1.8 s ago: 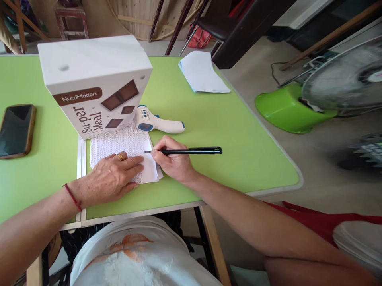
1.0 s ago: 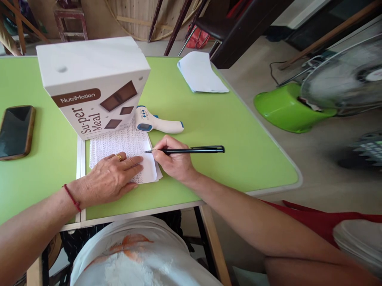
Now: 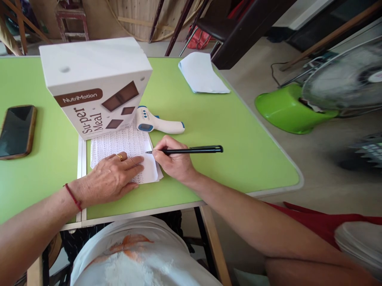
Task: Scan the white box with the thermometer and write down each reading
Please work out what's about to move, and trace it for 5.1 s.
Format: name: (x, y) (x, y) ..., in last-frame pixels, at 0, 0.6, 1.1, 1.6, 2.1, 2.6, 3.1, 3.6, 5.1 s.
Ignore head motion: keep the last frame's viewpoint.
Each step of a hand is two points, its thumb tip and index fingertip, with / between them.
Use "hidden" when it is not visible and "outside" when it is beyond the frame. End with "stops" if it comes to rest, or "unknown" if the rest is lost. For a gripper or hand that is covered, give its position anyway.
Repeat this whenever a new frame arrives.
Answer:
white NutriMotion Super Meal box: (97, 89) (97, 89) (97, 89) (98, 94) (99, 95) (100, 96) (123, 121) (127, 123) (126, 124)
white and blue infrared thermometer: (156, 123) (156, 123) (156, 123) (156, 123) (156, 123) (149, 122) (218, 79) hidden hidden
black pen: (186, 150) (175, 161) (143, 159) (137, 163) stops
left hand: (137, 183)/(140, 171) (137, 183)/(138, 172) (84, 127)/(66, 125) (102, 128)/(79, 104) (101, 128)/(80, 107) (102, 128)/(77, 107) (117, 144)/(108, 122) (118, 144)/(105, 126) (118, 151)/(109, 129)
right hand: (155, 151)/(160, 156) (162, 147)/(158, 145) (156, 147)/(150, 148) (156, 153)/(146, 152) (162, 134)/(154, 122) (157, 133)/(155, 121) (182, 112)/(187, 98) (145, 162)/(141, 143) (137, 164)/(136, 156)

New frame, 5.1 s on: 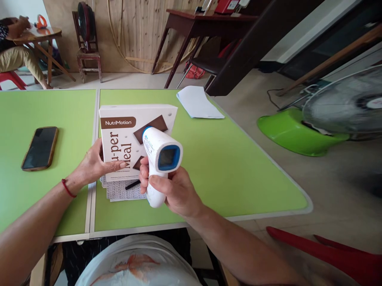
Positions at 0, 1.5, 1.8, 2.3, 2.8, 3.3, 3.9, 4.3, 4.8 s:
white NutriMotion Super Meal box: (135, 143) (116, 120) (110, 115) stops
white and blue infrared thermometer: (159, 159) (158, 144) stops
black pen: (136, 184) (136, 184) (136, 184) (184, 134) (192, 150) (181, 162) (176, 165) stops
left hand: (127, 166)/(119, 146) (111, 145)/(100, 124) (108, 143)/(81, 116) (144, 198)/(147, 185) (143, 191)/(148, 182) (142, 189)/(146, 183) stops
right hand: (145, 178)/(143, 172) (157, 151)/(159, 143) (159, 158)/(158, 153) (170, 152)/(172, 152) (161, 159)/(162, 156) (155, 163)/(156, 163) (152, 165)/(155, 169) stops

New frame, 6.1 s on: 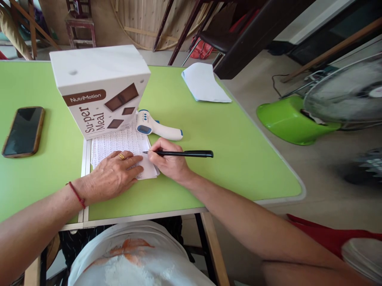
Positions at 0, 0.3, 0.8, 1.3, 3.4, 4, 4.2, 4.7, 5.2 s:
white NutriMotion Super Meal box: (101, 91) (101, 91) (101, 91) (101, 91) (122, 127) stops
white and blue infrared thermometer: (155, 127) (155, 127) (155, 127) (155, 127) (155, 162) (151, 152) stops
black pen: (179, 153) (181, 153) (181, 152) (181, 152) (125, 176) stops
left hand: (137, 177)/(139, 171) (137, 176)/(139, 172) (137, 176)/(139, 172) (136, 177)/(139, 172) (112, 142)/(105, 120) (117, 151)/(114, 125) (119, 152)/(116, 127) (117, 152)/(112, 124) (117, 153)/(115, 125)
right hand: (151, 153)/(154, 157) (151, 152)/(154, 156) (152, 152)/(155, 156) (152, 152)/(155, 156) (140, 189)/(145, 176) (139, 177)/(136, 164) (135, 175)/(133, 162) (137, 173)/(135, 168) (136, 174)/(135, 168)

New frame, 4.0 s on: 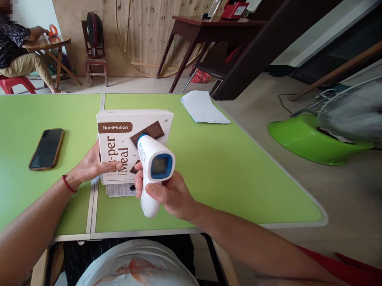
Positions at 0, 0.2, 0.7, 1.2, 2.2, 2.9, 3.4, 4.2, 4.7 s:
white NutriMotion Super Meal box: (132, 146) (133, 147) (133, 146) (133, 147) (133, 146) (115, 122) stops
white and blue infrared thermometer: (153, 168) (152, 167) (152, 166) (152, 167) (152, 168) (158, 146) (163, 147) stops
black pen: (133, 188) (133, 188) (133, 188) (133, 188) (133, 188) (133, 188) (133, 188) (185, 167) (181, 173)
left hand: (126, 167)/(124, 144) (127, 167)/(125, 146) (125, 167)/(122, 143) (125, 168)/(124, 144) (127, 169)/(126, 147) (111, 148)/(101, 124) (106, 141)/(86, 116) (141, 188)/(144, 187) (142, 191)/(145, 187)
right hand: (144, 189)/(141, 178) (141, 187)/(139, 176) (142, 186)/(141, 181) (141, 186)/(140, 182) (140, 188)/(140, 179) (159, 156)/(157, 142) (162, 161)/(157, 161) (159, 167)/(161, 166) (157, 170)/(161, 175)

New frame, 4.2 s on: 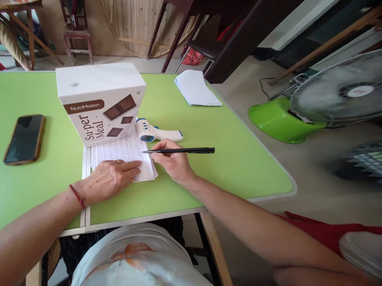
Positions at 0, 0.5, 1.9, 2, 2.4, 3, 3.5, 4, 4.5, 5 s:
black pen: (180, 151) (177, 159) (177, 160) (177, 160) (178, 159) (179, 159) (180, 159) (179, 160) (163, 168) (142, 171)
left hand: (134, 176)/(137, 174) (135, 179)/(138, 175) (134, 180)/(137, 175) (135, 180)/(138, 175) (135, 180)/(138, 175) (135, 180)/(137, 175) (135, 180)/(137, 176) (135, 180)/(137, 175) (134, 180)/(135, 178) (87, 128)/(63, 120)
right hand: (151, 153)/(153, 152) (150, 156)/(154, 161) (150, 158)/(155, 162) (151, 158)/(155, 162) (152, 157)/(156, 162) (152, 156)/(157, 162) (153, 156)/(157, 162) (153, 158)/(158, 162) (160, 150)/(155, 151) (157, 157)/(151, 158)

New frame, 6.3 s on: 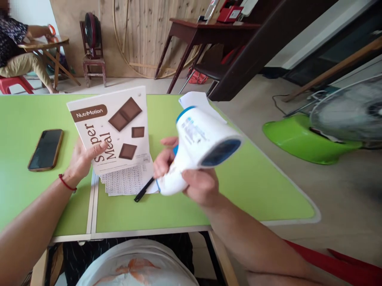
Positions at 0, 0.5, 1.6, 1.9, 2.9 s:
white NutriMotion Super Meal box: (112, 132) (129, 146) stops
white and blue infrared thermometer: (194, 149) (156, 171) (151, 168) stops
left hand: (106, 144)/(106, 133) (120, 157)/(117, 141) (123, 161)/(118, 142) stops
right hand: (176, 173)/(164, 146) (147, 193)/(144, 184) (140, 186)/(137, 185) (140, 187)/(137, 184) (140, 189)/(136, 181)

